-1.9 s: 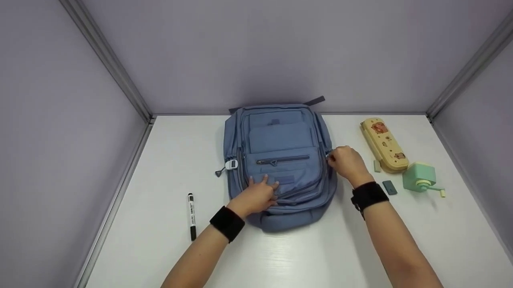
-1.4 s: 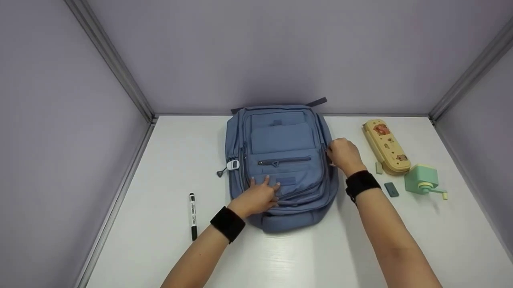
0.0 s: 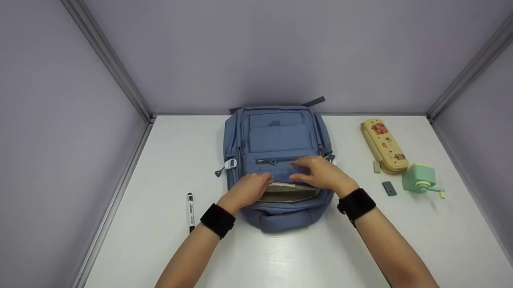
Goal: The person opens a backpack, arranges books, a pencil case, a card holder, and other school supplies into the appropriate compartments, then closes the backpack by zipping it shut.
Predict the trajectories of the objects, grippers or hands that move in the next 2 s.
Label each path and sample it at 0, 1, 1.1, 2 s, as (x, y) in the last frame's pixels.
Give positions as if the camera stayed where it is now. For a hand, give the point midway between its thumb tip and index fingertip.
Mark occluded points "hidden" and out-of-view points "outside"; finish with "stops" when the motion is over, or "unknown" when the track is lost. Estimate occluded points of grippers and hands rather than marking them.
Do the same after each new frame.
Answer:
left hand: (273, 181) (271, 168) (268, 165) (259, 134)
right hand: (291, 169) (304, 169) (306, 165) (318, 138)

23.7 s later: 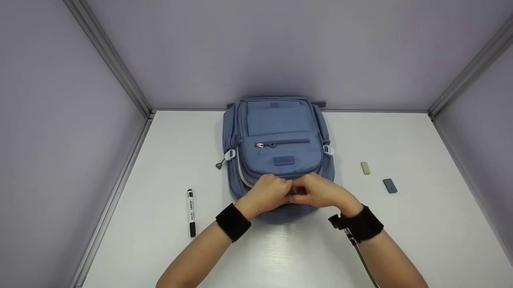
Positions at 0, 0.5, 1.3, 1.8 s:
left hand: (289, 192) (288, 190) (251, 185) (244, 183)
right hand: (294, 198) (299, 187) stops

